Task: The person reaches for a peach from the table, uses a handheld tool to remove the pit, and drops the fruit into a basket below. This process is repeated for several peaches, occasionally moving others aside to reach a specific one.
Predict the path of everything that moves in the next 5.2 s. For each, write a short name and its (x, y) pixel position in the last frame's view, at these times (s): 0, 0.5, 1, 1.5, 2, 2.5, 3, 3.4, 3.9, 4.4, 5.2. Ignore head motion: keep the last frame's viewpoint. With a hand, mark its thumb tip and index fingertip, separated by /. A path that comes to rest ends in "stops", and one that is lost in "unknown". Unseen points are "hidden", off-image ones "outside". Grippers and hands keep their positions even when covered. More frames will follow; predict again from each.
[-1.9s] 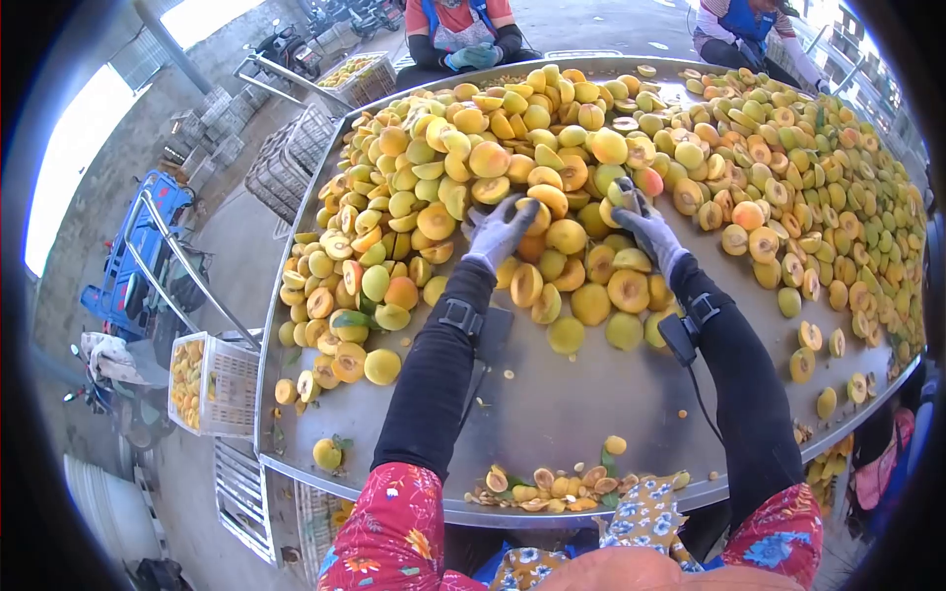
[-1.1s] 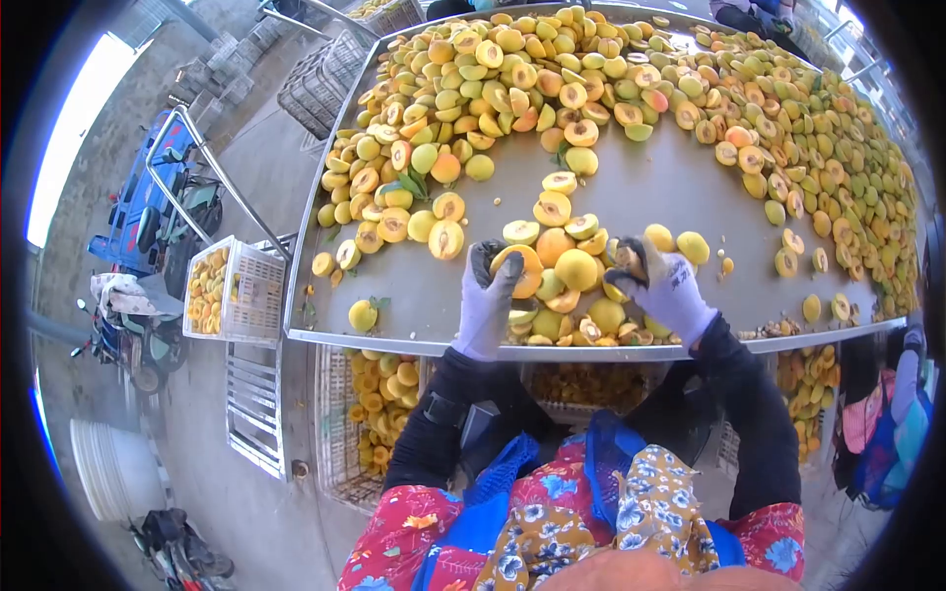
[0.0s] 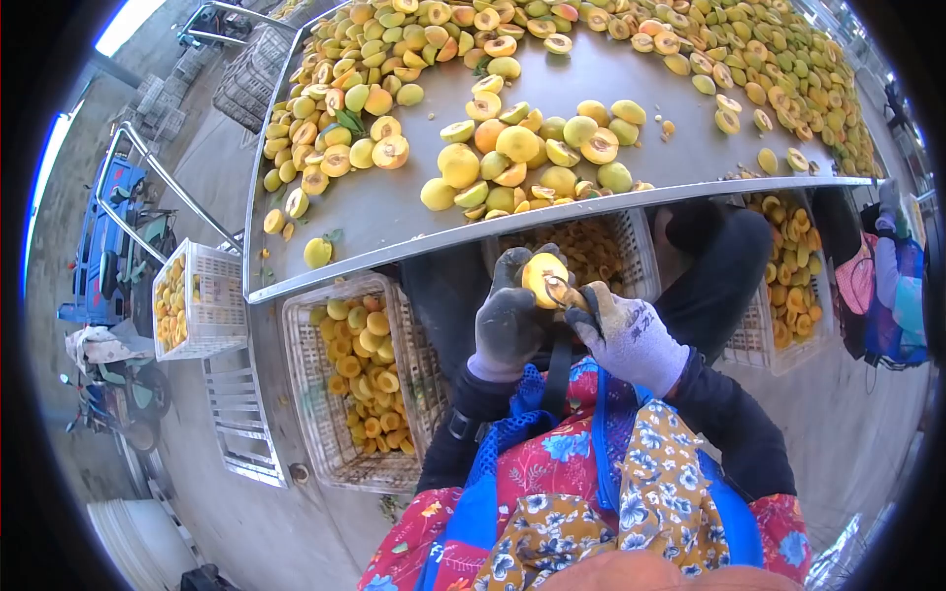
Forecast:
pitting tool with metal loop: (569, 294) (564, 290) (559, 280) (569, 292) (565, 299) (563, 287) (563, 295) (580, 290) (574, 291) (576, 298) (556, 267)
yellow-green peach half: (471, 194) (471, 194) (471, 194) (471, 194) (471, 194) (471, 194) (471, 194) (471, 194) (471, 194) (471, 194) (534, 257)
left hand: (521, 276)/(536, 245) (526, 259)/(534, 243) (531, 260)/(544, 246) (524, 266)/(547, 253) (534, 269)/(548, 264) (534, 264)/(549, 260) (546, 265)/(563, 282) (556, 266)/(554, 256) (529, 257)/(549, 253) (427, 217)/(408, 211) (509, 226)/(544, 234)
right hand: (573, 320)/(589, 303) (568, 313)/(582, 300) (563, 308)/(563, 298) (573, 313)/(589, 303) (567, 319)/(585, 304) (570, 284)/(573, 314) (566, 299)/(571, 325) (585, 278)/(584, 310) (580, 277)/(569, 307) (585, 288)/(573, 302) (560, 291)/(575, 276)

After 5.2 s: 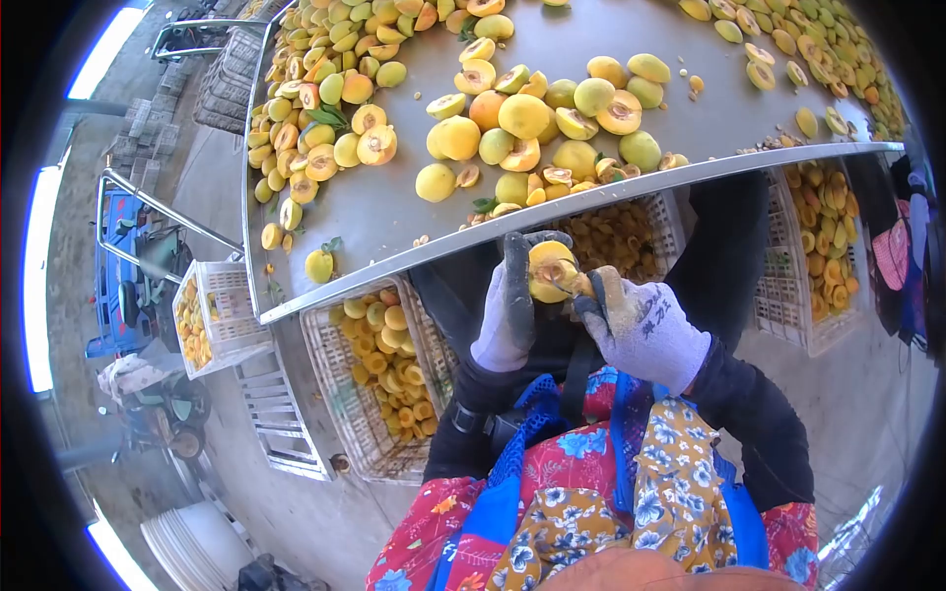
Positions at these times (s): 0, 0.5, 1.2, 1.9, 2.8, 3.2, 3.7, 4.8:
pitting tool with metal loop: (576, 282) (581, 303) (605, 312) (603, 289) (573, 300) (582, 290) (591, 301) (597, 305)
yellow-green peach half: (550, 270) (570, 281) (591, 283) hidden hidden hidden hidden hidden
yellow peach half: (435, 182) (435, 182) (435, 182) (436, 181) (558, 292) (570, 282) (572, 287) (589, 296)
left hand: (516, 240)/(560, 240) (553, 271)/(564, 252) (568, 264)/(599, 258) (441, 194)/(410, 169) (532, 251)/(567, 260) (544, 256)/(570, 250) (533, 263)/(556, 253) (576, 270)/(590, 276)
right hand: (582, 312)/(600, 291) (585, 319)/(584, 330) (611, 294)/(610, 329) (613, 285)/(606, 313) (577, 329)/(599, 304) (584, 314)/(582, 309) (592, 326)/(609, 314) (603, 325)/(597, 350)

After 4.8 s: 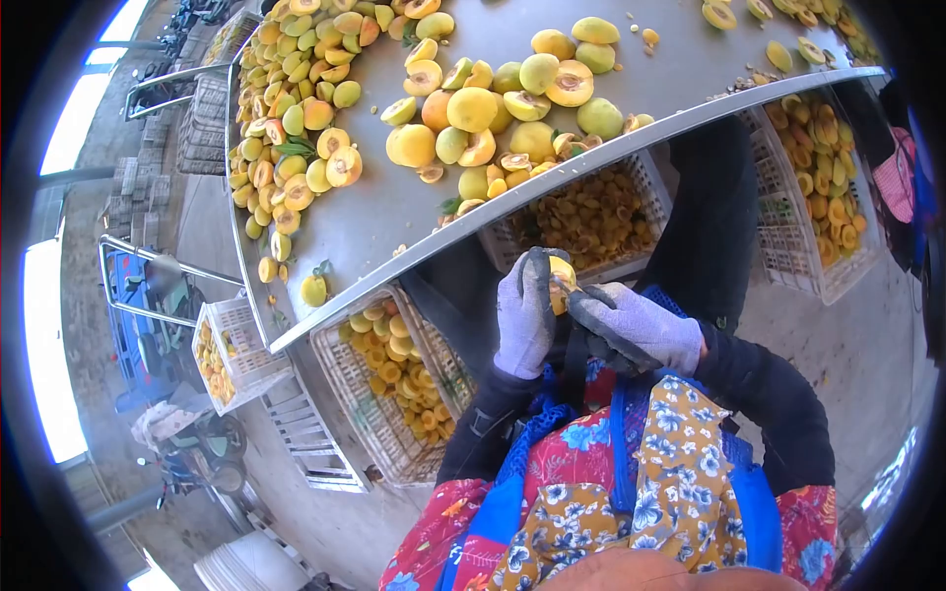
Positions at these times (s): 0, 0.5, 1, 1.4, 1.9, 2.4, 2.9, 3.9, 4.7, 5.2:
pitting tool with metal loop: (569, 290) (578, 293) (587, 296) (590, 302) (589, 277) (598, 271) (539, 275) (524, 328) (572, 332) (615, 255)
yellow peach half: (559, 282) (573, 267) (575, 269) (580, 273) (453, 295) hidden hidden hidden hidden hidden
large yellow peach half: (415, 145) (415, 145) (415, 145) (415, 145) (415, 145) (407, 129) (505, 265) (511, 301) (550, 300) hidden
left hand: (542, 257)/(561, 260) (555, 253)/(563, 244) (552, 249)/(575, 245) (550, 256)/(582, 247) (423, 287)/(437, 272) (451, 161)/(440, 122) (450, 234)/(515, 227) (484, 286)/(512, 273) (518, 296)/(553, 266) (425, 321)/(411, 307)
right hand: (577, 309)/(577, 336) (585, 288)/(592, 321) (593, 275)/(587, 317) (598, 282)/(605, 320) (603, 261)/(590, 302) (605, 258)/(588, 281) (551, 304)/(568, 283) (525, 315)/(540, 351) (573, 313)/(582, 354) (625, 239)/(618, 273)

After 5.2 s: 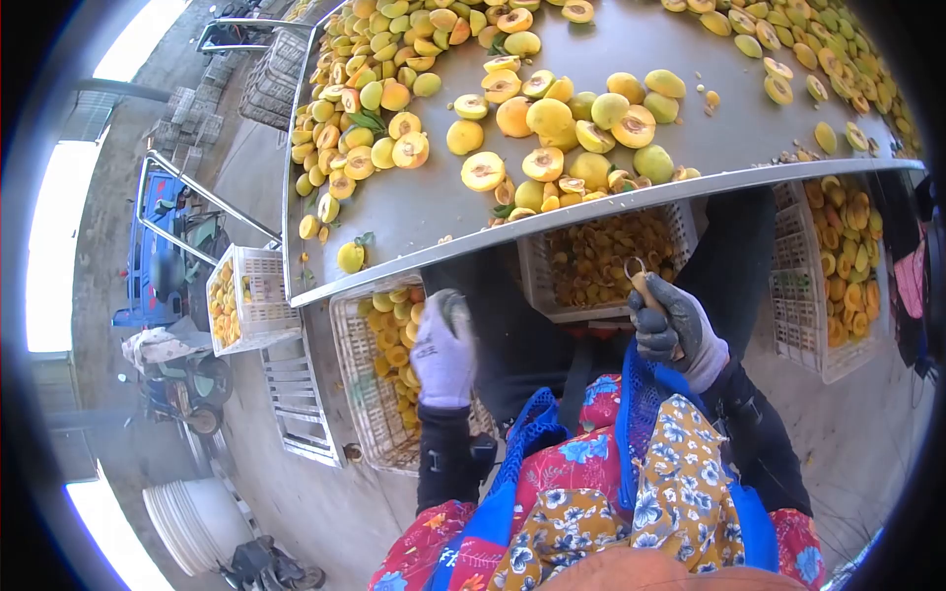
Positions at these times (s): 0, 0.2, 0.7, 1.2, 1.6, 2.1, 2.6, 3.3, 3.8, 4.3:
pitting tool with metal loop: (643, 287) (632, 286) (589, 261) (588, 295) (603, 303) (615, 305) (630, 280) (595, 273) (597, 292) (603, 296)
yellow-green peach half: (483, 171) (483, 171) (524, 215) (574, 284) (581, 274) (605, 280) hidden hidden hidden hidden
orange-yellow peach half: (542, 163) (542, 163) (542, 163) (542, 163) (542, 163) (542, 163) (542, 163) (570, 257) (582, 276) (591, 280)
left hand: (459, 306)/(448, 291) (425, 236)/(386, 236) (527, 203)/(522, 189) (552, 260)/(573, 253) (581, 279)/(567, 243) (589, 260)/(605, 254) (472, 217)/(436, 208) (544, 231)/(571, 225) (560, 263)/(575, 252) (574, 268)/(586, 257)
right hand: (654, 275)/(642, 303) (641, 280)/(633, 306) (594, 289)/(604, 274) (592, 323)/(608, 315) (614, 289)/(605, 332) (621, 290)/(616, 330) (639, 283)/(635, 310) (600, 299)/(614, 284) (599, 320)/(590, 315) (598, 325)/(616, 310)

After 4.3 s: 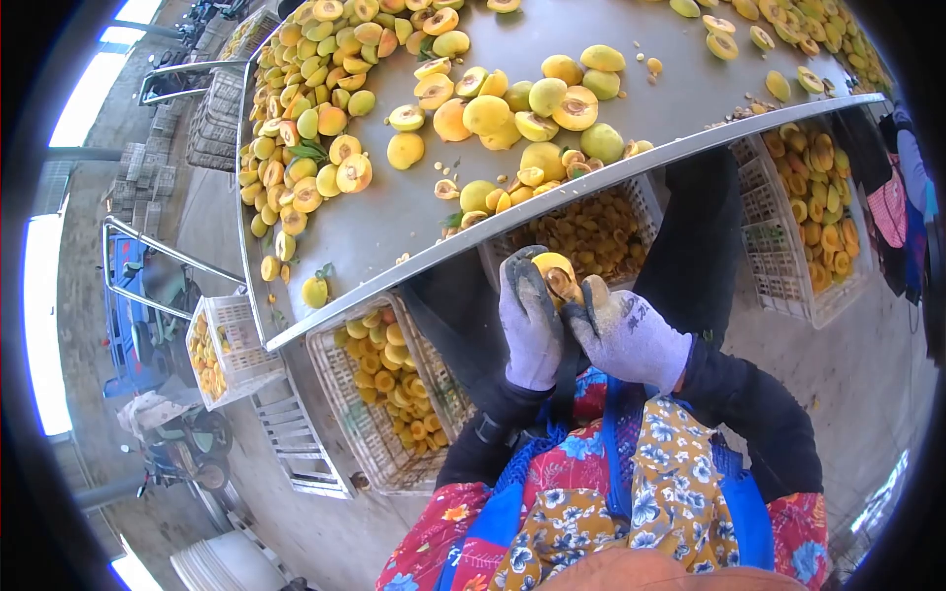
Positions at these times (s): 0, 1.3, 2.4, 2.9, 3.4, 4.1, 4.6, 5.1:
pitting tool with metal loop: (569, 291) (582, 298) (592, 272) (587, 251) (558, 280) (564, 280) (575, 294) (588, 283)
greenish peach half: (477, 197) (477, 197) (477, 197) (459, 167) (535, 274) (546, 264) (555, 274) (581, 255)
left hand: (532, 270)/(543, 255) (555, 271)/(557, 249) (386, 291)/(355, 274) (475, 179)/(472, 163) (489, 246)/(542, 239) (546, 271)/(553, 241) (525, 259)/(559, 240) (564, 238)/(584, 230)
right hand: (569, 321)/(586, 302) (585, 288)/(595, 322) (598, 262)/(595, 295) (588, 270)/(591, 274) (565, 313)/(583, 275) (570, 286)/(572, 317) (584, 276)/(585, 316) (602, 266)/(594, 303)

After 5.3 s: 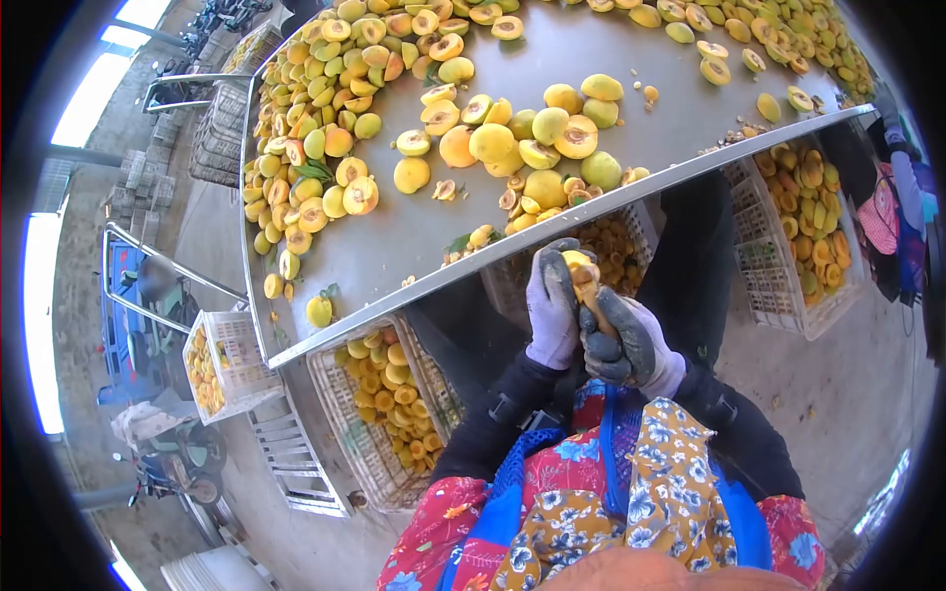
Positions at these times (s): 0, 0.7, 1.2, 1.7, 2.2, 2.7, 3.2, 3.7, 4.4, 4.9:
pitting tool with metal loop: (591, 298) (584, 286) (567, 252) (563, 292) (560, 301) (579, 307) (587, 306) (614, 286) (593, 283) (576, 281)
large yellow peach half: (492, 143) (492, 143) (502, 216) (546, 285) (558, 278) (567, 279) (581, 275) (526, 285) hidden hidden
orange-yellow peach half: (504, 160) (504, 160) (504, 160) (504, 160) (504, 160) (504, 160) (504, 160) (504, 160) (504, 153) (543, 273)
left hand: (548, 255)/(568, 246) (427, 236)/(396, 214) (458, 198)/(497, 191) (519, 257)/(540, 250) (538, 258)/(544, 250) (547, 264)/(556, 251) (558, 251)/(578, 251) (489, 264)/(519, 253) (512, 154)/(496, 131) (509, 243)/(554, 243)
right hand: (606, 286)/(589, 322) (589, 290)/(589, 312) (575, 278)/(581, 257) (573, 321)/(583, 290) (562, 306)/(569, 321) (582, 288)/(581, 327) (593, 289)/(586, 323) (621, 276)/(610, 302) (616, 288)/(609, 288) (588, 308)/(595, 284)

